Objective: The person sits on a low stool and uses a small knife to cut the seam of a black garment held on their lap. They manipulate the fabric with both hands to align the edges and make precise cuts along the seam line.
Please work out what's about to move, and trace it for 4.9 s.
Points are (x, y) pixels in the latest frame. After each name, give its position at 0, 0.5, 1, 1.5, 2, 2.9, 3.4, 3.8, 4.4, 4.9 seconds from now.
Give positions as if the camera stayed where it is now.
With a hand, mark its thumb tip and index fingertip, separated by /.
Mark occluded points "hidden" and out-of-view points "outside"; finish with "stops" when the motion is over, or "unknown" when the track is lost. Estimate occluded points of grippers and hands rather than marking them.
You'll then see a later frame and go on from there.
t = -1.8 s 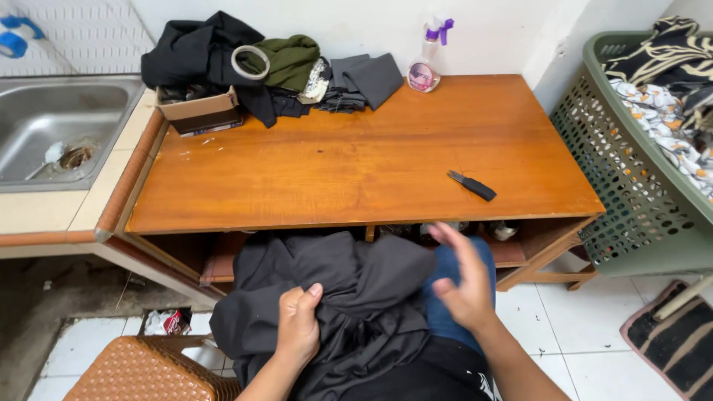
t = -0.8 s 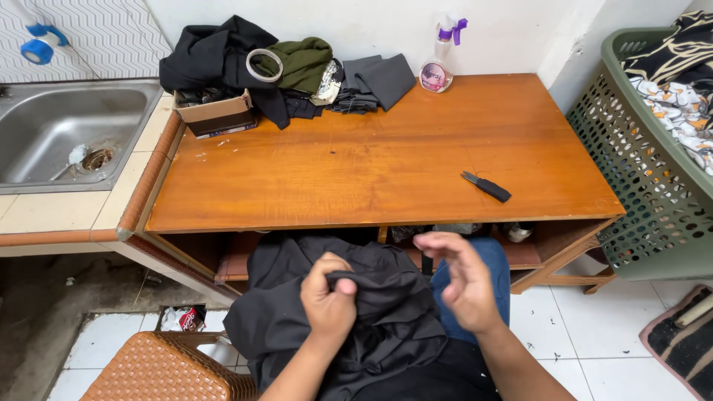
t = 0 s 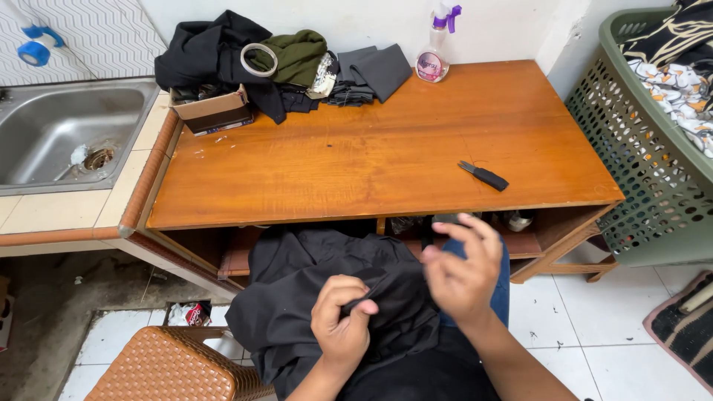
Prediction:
black garment: (329, 306) (340, 302) (333, 303) (343, 304) (341, 310) (345, 303) (364, 306) (365, 304) stops
left hand: (375, 299)/(365, 299) (305, 238)/(315, 248) (380, 283)/(372, 251) (343, 266)/(349, 258) (372, 277)/(383, 243) (355, 301)/(361, 257) (374, 298)/(365, 261) (380, 293)/(374, 273) (345, 299)/(346, 290) (346, 317)/(343, 311)
right hand: (431, 247)/(431, 264) (411, 249)/(410, 241) (400, 263)/(399, 260) (412, 309)/(407, 316) (445, 294)/(430, 301) (489, 239)/(481, 222) (519, 239)/(502, 229) (469, 259)/(470, 229) (524, 254)/(520, 231) (532, 265)/(528, 242)

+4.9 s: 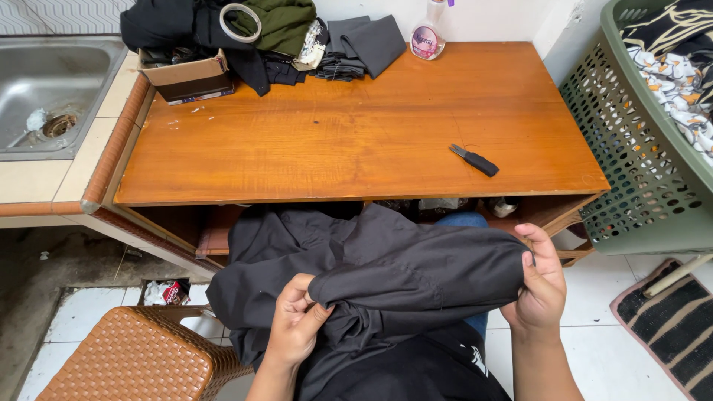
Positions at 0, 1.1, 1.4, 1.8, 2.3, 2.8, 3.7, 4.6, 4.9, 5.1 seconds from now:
black garment: (356, 290) (348, 286) (343, 283) (338, 282) (345, 279) (346, 283) (336, 285) (330, 283) (329, 290) (333, 285)
left hand: (330, 302)/(327, 296) (375, 303)/(378, 278) (365, 306)/(364, 285) (367, 306)/(368, 287) (364, 297)/(367, 277) (327, 261)/(329, 228) (337, 276)/(314, 228) (400, 267)/(399, 289) (390, 292)/(377, 325) (397, 295)/(400, 322)
right hand: (523, 253)/(519, 230) (455, 288)/(438, 240) (445, 274)/(439, 276) (436, 282)/(435, 274) (440, 292)/(435, 258) (381, 329)/(403, 288) (394, 265)/(394, 265) (423, 250)/(428, 217) (436, 279)/(431, 278) (414, 305)/(417, 291)

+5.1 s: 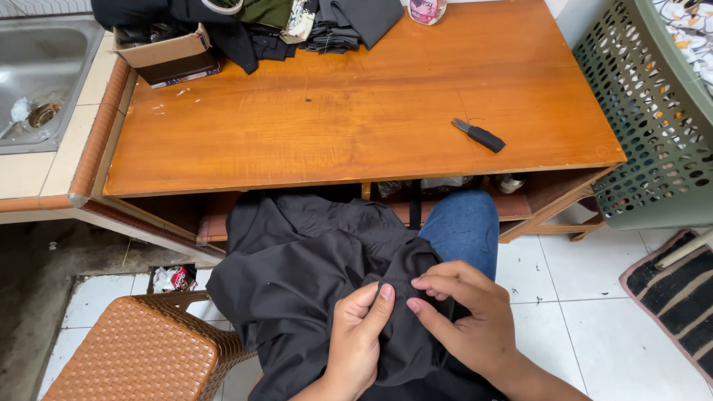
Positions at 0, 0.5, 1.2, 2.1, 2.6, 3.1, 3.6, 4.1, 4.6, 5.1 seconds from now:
black garment: (323, 278) (321, 281) (322, 280) (321, 281) (323, 279) (320, 280) (321, 278) (327, 250) (321, 220) (338, 217)
black thread snips: (479, 135) (479, 135) (479, 135) (479, 135) (479, 135) (479, 135) (479, 135) (486, 137) (478, 173) (465, 234)
left hand: (392, 287)/(396, 315) (385, 281)/(381, 314) (402, 294)/(410, 294) (401, 291)/(407, 291) (401, 290)/(407, 290) (396, 284)/(394, 307) (388, 280)/(393, 297) (406, 238)/(405, 244) (409, 221)/(395, 218) (437, 221)/(427, 222)
right hand: (410, 298)/(412, 283) (424, 283)/(423, 289) (421, 291)/(425, 301) (419, 287)/(421, 298) (415, 286)/(415, 294) (432, 302)/(423, 275) (485, 183)/(470, 193) (480, 141)/(484, 132) (467, 209)/(455, 215) (472, 227)/(460, 237)

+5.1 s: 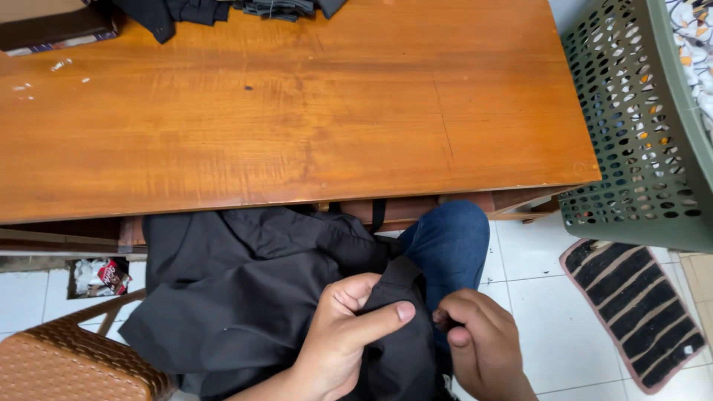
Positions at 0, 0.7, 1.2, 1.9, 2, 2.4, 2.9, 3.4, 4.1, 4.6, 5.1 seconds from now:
black garment: (284, 301) (303, 318) (292, 355) (277, 362) (276, 363) (274, 361) (273, 355) (278, 365) (287, 362) stops
black thread snips: (446, 322) (462, 331) (455, 377) (436, 380) (435, 382) (433, 379) (462, 389) (433, 385) (433, 385) (429, 383) (426, 387)
left hand: (413, 308)/(400, 309) (428, 328)/(418, 314) (424, 363)/(414, 349) (416, 361)/(407, 351) (415, 362)/(405, 356) (414, 359)/(407, 353) (390, 343)/(396, 351) (407, 367)/(396, 380) (411, 373)/(405, 380) stops
right hand: (457, 332)/(438, 319) (474, 316)/(460, 325) (465, 348)/(461, 362) (452, 350)/(453, 361) (452, 350)/(459, 370) (451, 345)/(465, 376) (488, 357)/(438, 325) (444, 350)/(442, 362) (439, 351)/(444, 369) (436, 353)/(439, 363) (433, 362)/(431, 361)

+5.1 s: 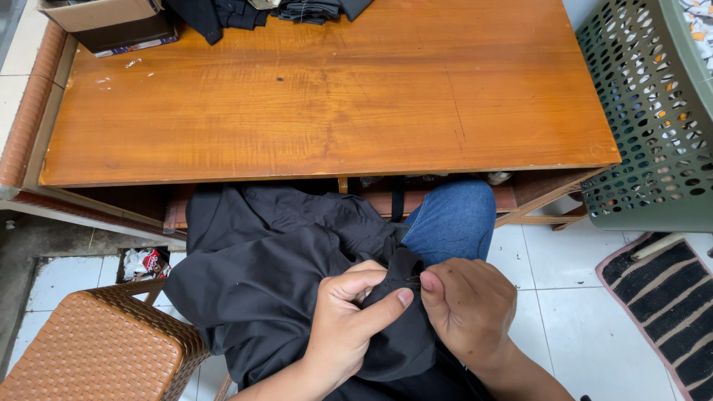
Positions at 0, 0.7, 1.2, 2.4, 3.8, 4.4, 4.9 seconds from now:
black thread snips: (418, 281) (462, 278) (465, 268) (457, 297) (541, 317) (476, 330) (450, 317)
left hand: (411, 293)/(405, 300) (412, 291)/(381, 312) (388, 278)/(367, 313) (395, 276)/(404, 287) (388, 283)/(395, 303) (411, 318)/(408, 305) (415, 314)/(413, 298)
right hand: (429, 276)/(431, 287) (484, 276)/(448, 285) (441, 256)/(426, 274) (447, 269)/(421, 280) (513, 312)/(511, 326) (420, 309)/(426, 301) (430, 290)/(430, 298)

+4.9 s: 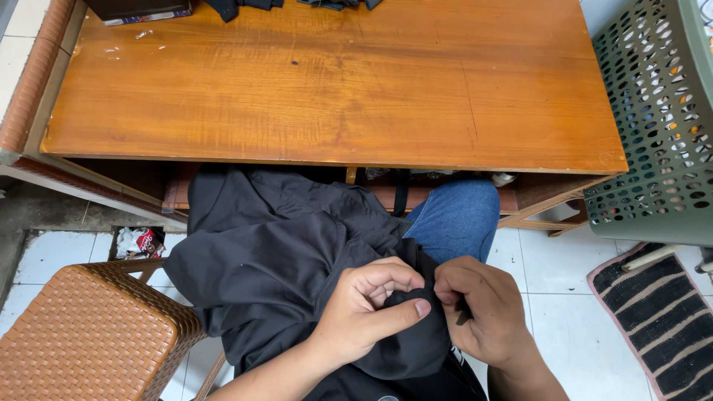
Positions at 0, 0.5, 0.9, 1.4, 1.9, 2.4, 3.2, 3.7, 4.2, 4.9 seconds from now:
black garment: (303, 273) (304, 275) (305, 272) (302, 272) (299, 272) (299, 272) (300, 273) (299, 272) (301, 275) (287, 275)
black thread snips: (462, 311) (506, 302) (446, 310) (436, 300) (431, 296) (430, 295) (471, 293) (486, 279) (450, 290) (471, 292)
left hand: (428, 306)/(426, 291) (415, 296)/(417, 285) (415, 294)/(412, 284) (418, 303)/(416, 288) (417, 303)/(413, 288) (416, 302)/(415, 285) (416, 287)/(426, 285) (412, 276)/(417, 280) (366, 256)/(407, 273) (383, 298)/(390, 289)
right hand: (443, 284)/(442, 291) (504, 309)/(476, 302) (426, 310)/(437, 289) (425, 310)/(435, 283) (424, 305)/(431, 282) (421, 300)/(430, 277) (418, 308)/(431, 268) (474, 263)/(466, 293) (412, 290)/(430, 295) (442, 297)/(446, 294)

